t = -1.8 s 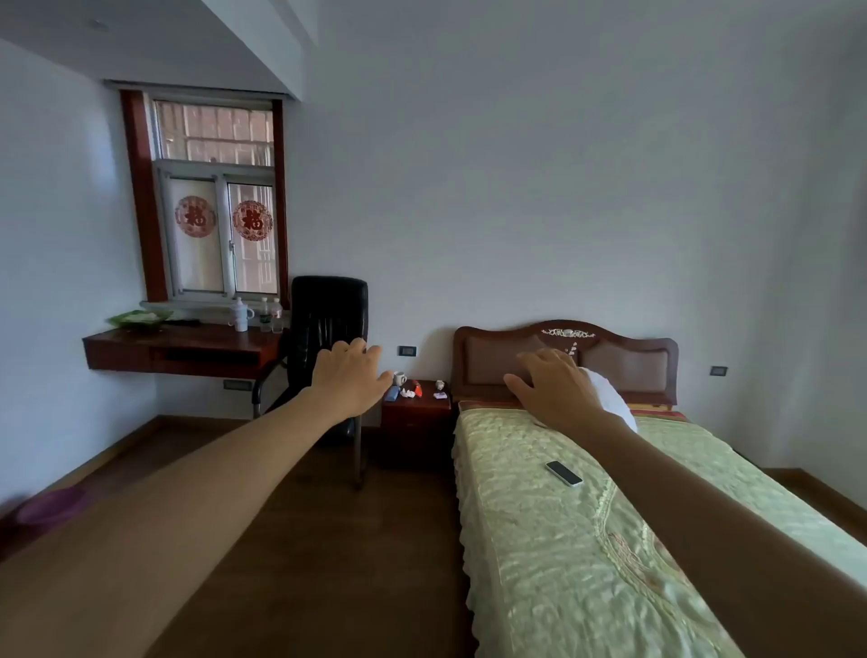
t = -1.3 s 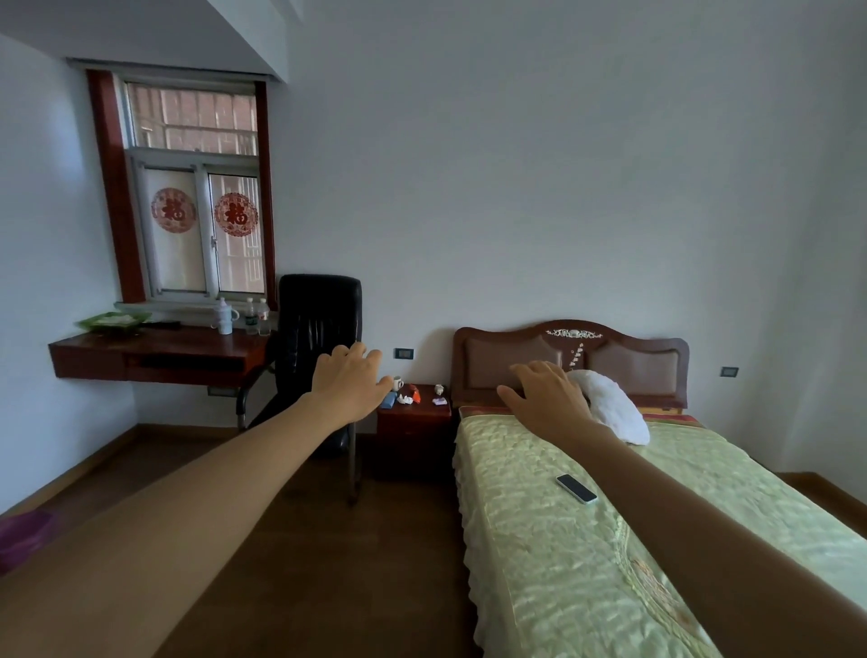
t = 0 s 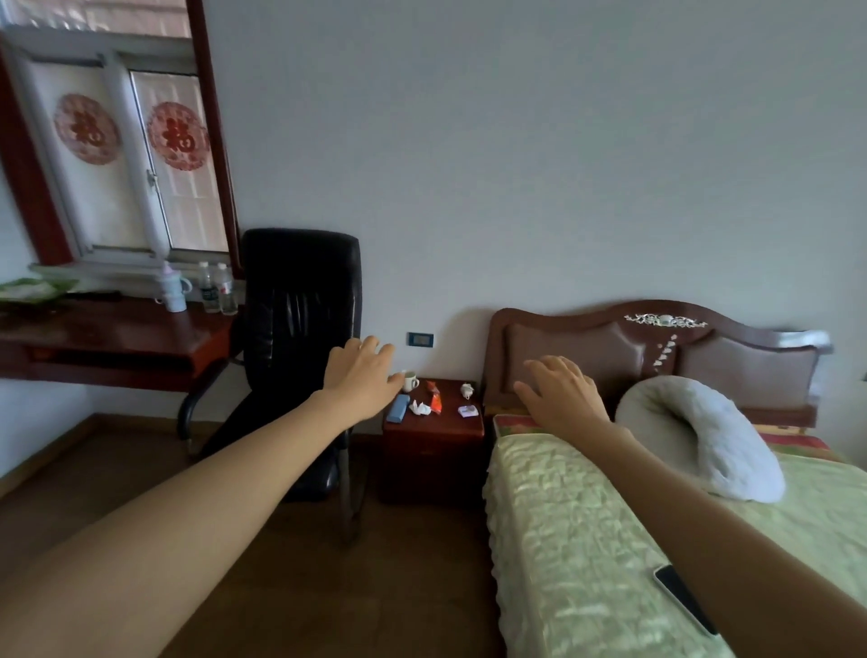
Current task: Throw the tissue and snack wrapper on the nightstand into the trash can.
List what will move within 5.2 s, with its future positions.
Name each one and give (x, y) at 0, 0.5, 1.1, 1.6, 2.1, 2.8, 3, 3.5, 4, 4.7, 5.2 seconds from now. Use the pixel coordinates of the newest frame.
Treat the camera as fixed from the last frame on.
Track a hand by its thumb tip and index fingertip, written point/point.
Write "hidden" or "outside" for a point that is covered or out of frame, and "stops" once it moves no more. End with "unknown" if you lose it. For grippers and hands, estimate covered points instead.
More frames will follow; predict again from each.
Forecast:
crumpled white tissue: (420, 408) (420, 408) (420, 408) (420, 408) (420, 408) (421, 408) (421, 417) (422, 420) (417, 411) (395, 394) (349, 420)
red snack wrapper: (435, 397) (435, 397) (435, 397) (435, 397) (435, 397) (435, 397) (435, 397) (435, 397) (434, 396) (420, 373) (364, 381)
left hand: (400, 369)/(386, 350) (392, 340)/(383, 328) (396, 340)/(390, 330) (410, 342)/(405, 336) (410, 353)/(407, 349) (420, 403)/(418, 395) (420, 415)/(419, 405) (420, 409)/(419, 407) (416, 403)/(413, 399) (396, 383)/(388, 382) (354, 407)/(342, 406)
right hand: (518, 380)/(526, 364) (463, 342)/(470, 339) (459, 339)/(463, 335) (465, 337)/(469, 334) (453, 349)/(458, 352) (445, 390)/(447, 388) (445, 395)/(446, 393) (441, 394)/(442, 392) (429, 397)/(437, 393) (427, 370)/(427, 369) (379, 377)/(377, 376)

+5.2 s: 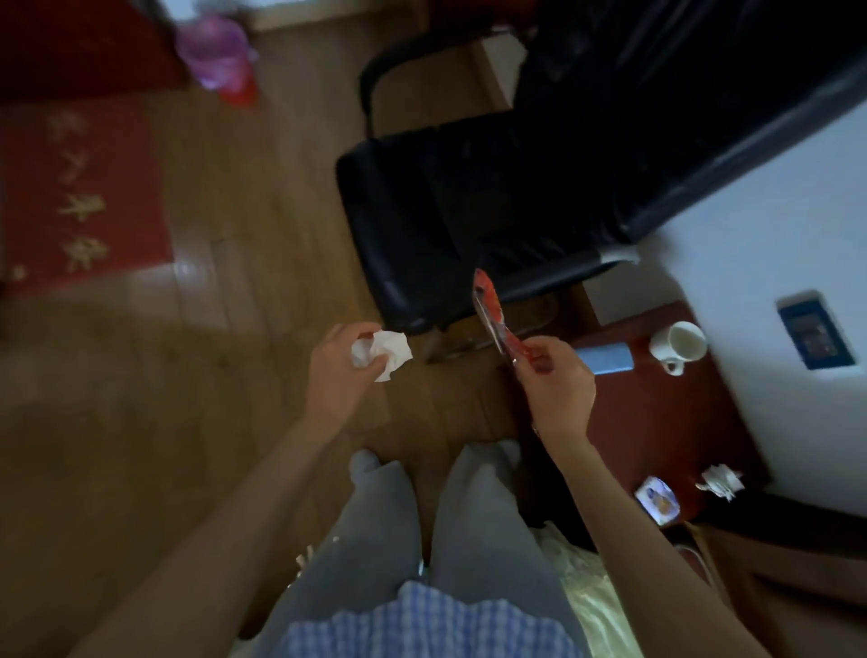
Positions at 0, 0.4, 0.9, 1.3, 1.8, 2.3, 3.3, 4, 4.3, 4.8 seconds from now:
crumpled white tissue: (383, 353) (189, 377) (94, 300) (35, 187) (23, 56) outside (201, 42) (238, 72) stops
red snack wrapper: (499, 323) (296, 324) (176, 228) (99, 117) outside outside (228, 7) (234, 57) (228, 58) (226, 60)
left hand: (386, 357)/(379, 330) (154, 392)/(133, 366) (29, 294)/(5, 272) outside outside outside outside (184, 19)/(189, 15) (170, 7)/(176, 0) outside
right hand: (518, 356)/(522, 349) (305, 349)/(310, 346) (169, 230)/(174, 228) (80, 102)/(86, 93) outside outside outside (209, 11)/(214, 18) (204, 14)/(213, 24) outside

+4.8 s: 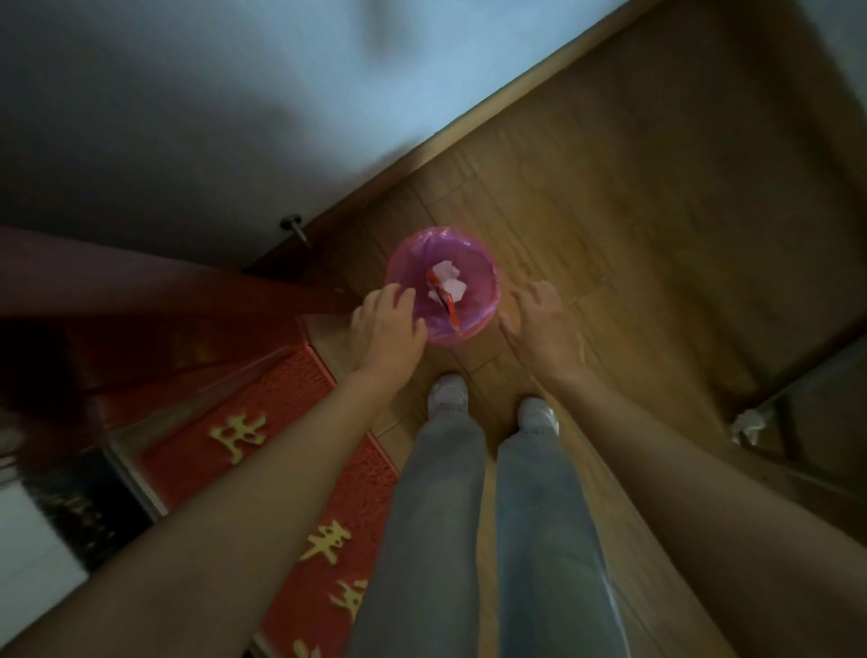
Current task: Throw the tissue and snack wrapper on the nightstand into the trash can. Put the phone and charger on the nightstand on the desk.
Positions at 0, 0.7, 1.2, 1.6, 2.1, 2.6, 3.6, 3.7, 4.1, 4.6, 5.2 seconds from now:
left hand: (419, 319)/(406, 287) outside/(801, 568) outside unknown
right hand: (502, 314)/(513, 294) outside outside unknown

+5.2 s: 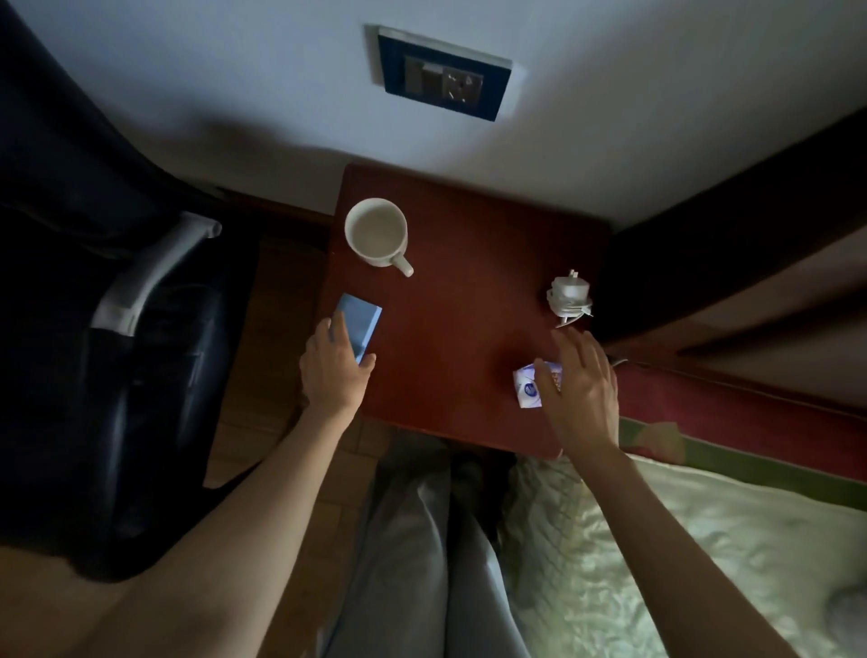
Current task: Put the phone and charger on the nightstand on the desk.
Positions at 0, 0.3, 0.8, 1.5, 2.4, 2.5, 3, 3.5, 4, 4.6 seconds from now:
blue phone: (354, 332) (356, 335) (400, 348) (394, 350) outside outside outside outside outside outside
white charger with wrapped cable: (569, 296) (569, 296) (564, 298) (558, 323) outside outside outside outside hidden hidden
left hand: (375, 355)/(337, 314) (370, 359)/(338, 311) (410, 378)/(389, 317) (406, 385)/(375, 316) outside outside outside unknown
right hand: (543, 361)/(555, 338) (542, 346)/(559, 322) (544, 317)/(581, 278) (537, 336)/(561, 306) outside outside outside outside unknown

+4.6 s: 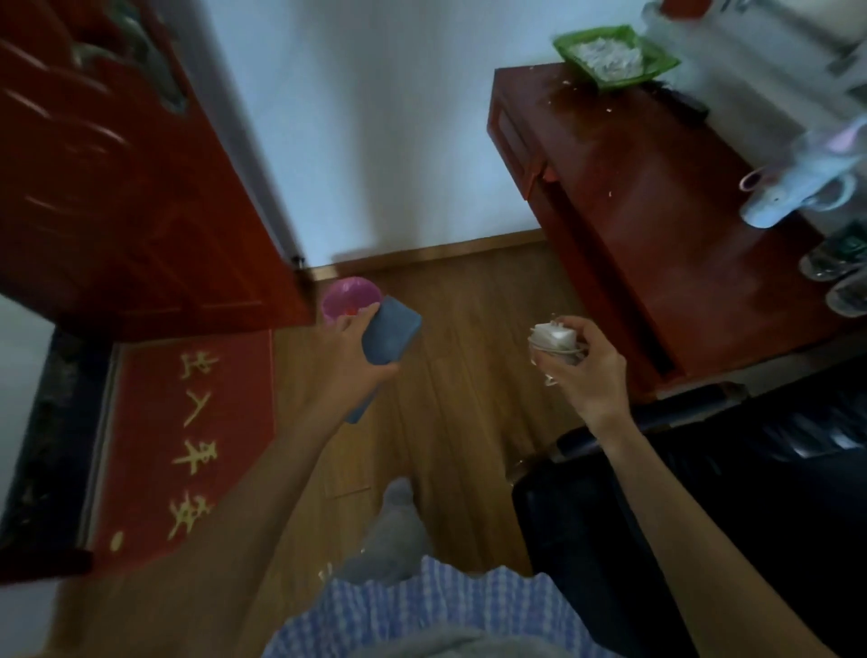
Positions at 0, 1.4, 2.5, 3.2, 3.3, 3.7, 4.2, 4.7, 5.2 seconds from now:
blue phone: (385, 338) (578, 127) (711, 212) (721, 231) (722, 234) (720, 224) stops
white charger with wrapped cable: (554, 341) (665, 168) (741, 249) (745, 269) (746, 271) (750, 271) (770, 277) (761, 278) (763, 273)
left hand: (401, 361)/(378, 309) (579, 129)/(584, 99) (694, 203)/(740, 198) (711, 224)/(753, 229) (710, 224)/(752, 231) (706, 224)/(738, 222) (653, 243)/(681, 239) stops
right hand: (531, 353)/(553, 320) (649, 146)/(674, 137) (732, 212)/(766, 217) (739, 231)/(772, 239) (740, 234)/(773, 242) (745, 235)/(777, 242) (761, 247)/(788, 254) (752, 250)/(782, 259) (755, 243)/(800, 259)

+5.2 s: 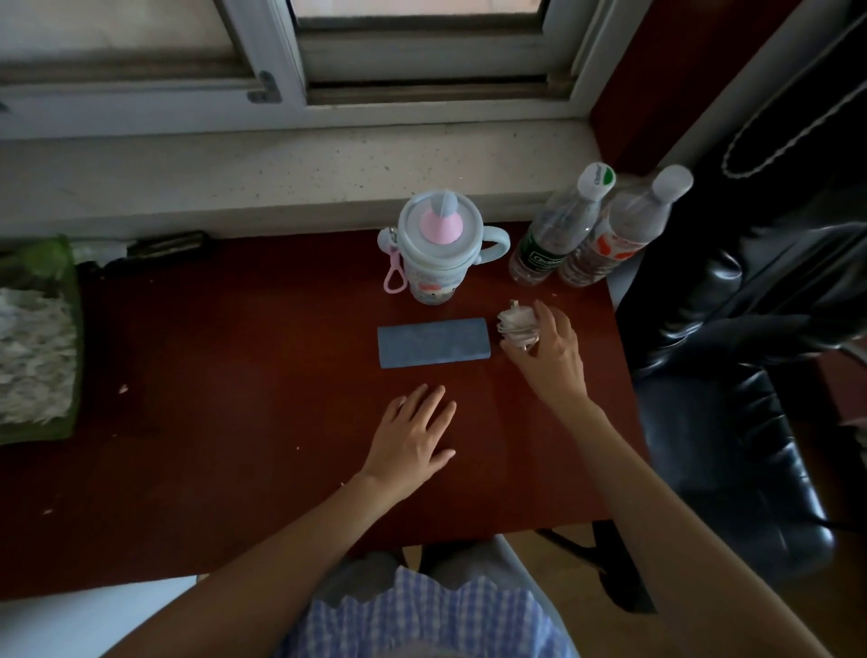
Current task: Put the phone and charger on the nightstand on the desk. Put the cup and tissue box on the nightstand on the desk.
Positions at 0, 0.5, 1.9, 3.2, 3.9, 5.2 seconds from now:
left hand: (450, 456)/(445, 407) (450, 447)/(453, 400) outside outside outside outside
right hand: (505, 343)/(539, 304) (527, 497)/(557, 477) outside outside outside outside

